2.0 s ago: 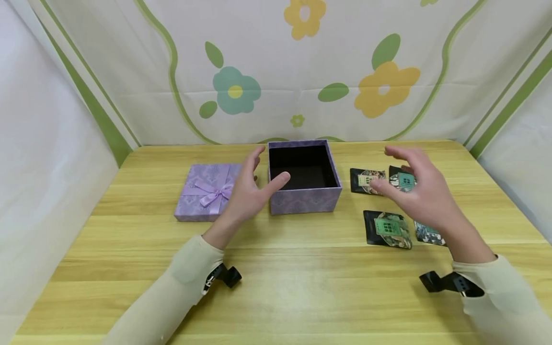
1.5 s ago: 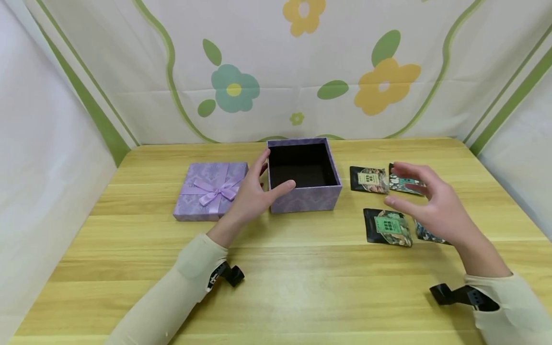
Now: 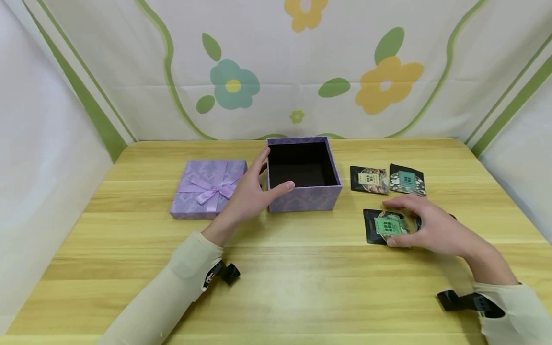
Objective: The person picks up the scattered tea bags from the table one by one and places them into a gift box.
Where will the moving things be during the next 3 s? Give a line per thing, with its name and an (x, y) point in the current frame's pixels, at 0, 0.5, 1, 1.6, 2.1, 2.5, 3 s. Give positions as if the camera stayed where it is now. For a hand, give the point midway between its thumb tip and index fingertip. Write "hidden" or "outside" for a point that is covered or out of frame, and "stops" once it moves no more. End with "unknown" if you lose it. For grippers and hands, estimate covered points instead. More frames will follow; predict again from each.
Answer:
black tea bag with green label: (387, 227) (387, 229) (386, 229) (384, 223) (378, 208) (377, 189) (353, 170)
right hand: (386, 222) (386, 229) (385, 230) (382, 224) (376, 211) (377, 191) (351, 169)

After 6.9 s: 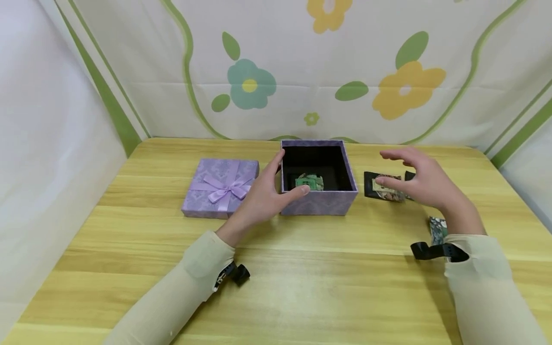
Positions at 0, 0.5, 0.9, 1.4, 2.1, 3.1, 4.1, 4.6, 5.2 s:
black tea bag with cream label: (383, 186) (383, 186) (383, 186) (383, 186) (383, 187) (383, 181) (385, 166) (379, 161) (359, 160)
right hand: (381, 167) (388, 171) (388, 175) (386, 181) (384, 185) (384, 181) (387, 167) (380, 163) (359, 160)

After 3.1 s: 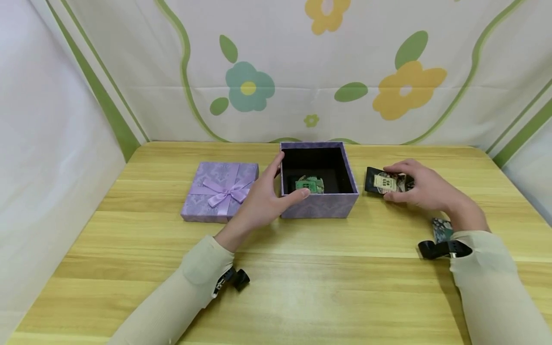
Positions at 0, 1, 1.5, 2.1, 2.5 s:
black tea bag with cream label: (385, 182) (386, 167) (380, 162) (360, 161) (338, 159)
right hand: (386, 182) (388, 167) (382, 164) (360, 162) (338, 159)

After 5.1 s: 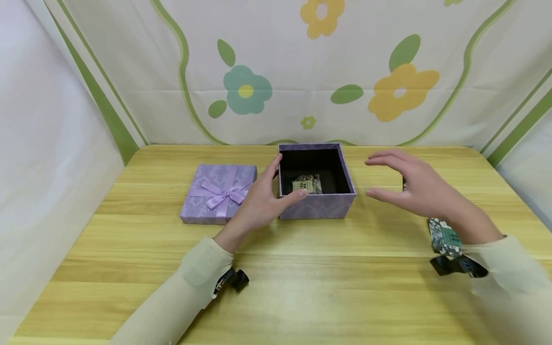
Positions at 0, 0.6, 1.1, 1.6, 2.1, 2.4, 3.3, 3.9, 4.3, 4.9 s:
floral tea bag with teal label: (447, 238) (447, 238) (447, 238) (455, 237) (455, 238) (455, 239) (454, 240) (452, 233) (443, 213) (419, 186)
right hand: (368, 179) (432, 205) (455, 222) (455, 238) (455, 242) (455, 243) (455, 245) (449, 238) (439, 217) (416, 190)

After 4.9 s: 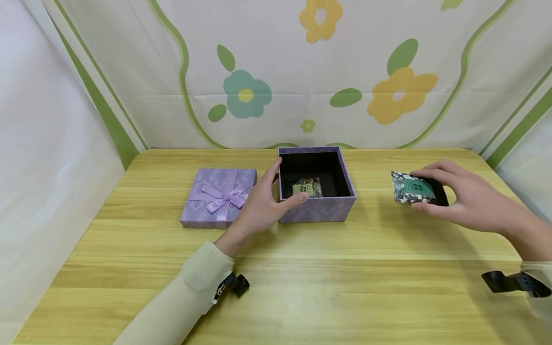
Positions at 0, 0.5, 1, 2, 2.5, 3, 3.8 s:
floral tea bag with teal label: (418, 189) (398, 177) (367, 168) (325, 165) (315, 171) (311, 177) (311, 184)
right hand: (416, 192) (395, 180) (362, 170) (321, 166) (312, 169) (308, 175) (313, 173)

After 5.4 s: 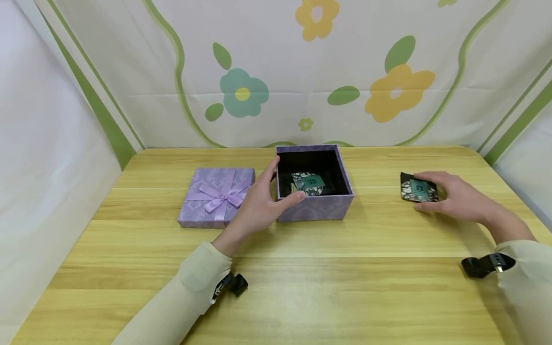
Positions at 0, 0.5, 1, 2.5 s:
floral tea bag with teal label: (419, 189) (418, 189) (414, 188) (348, 157)
right hand: (417, 191) (417, 191) (412, 188) (345, 159)

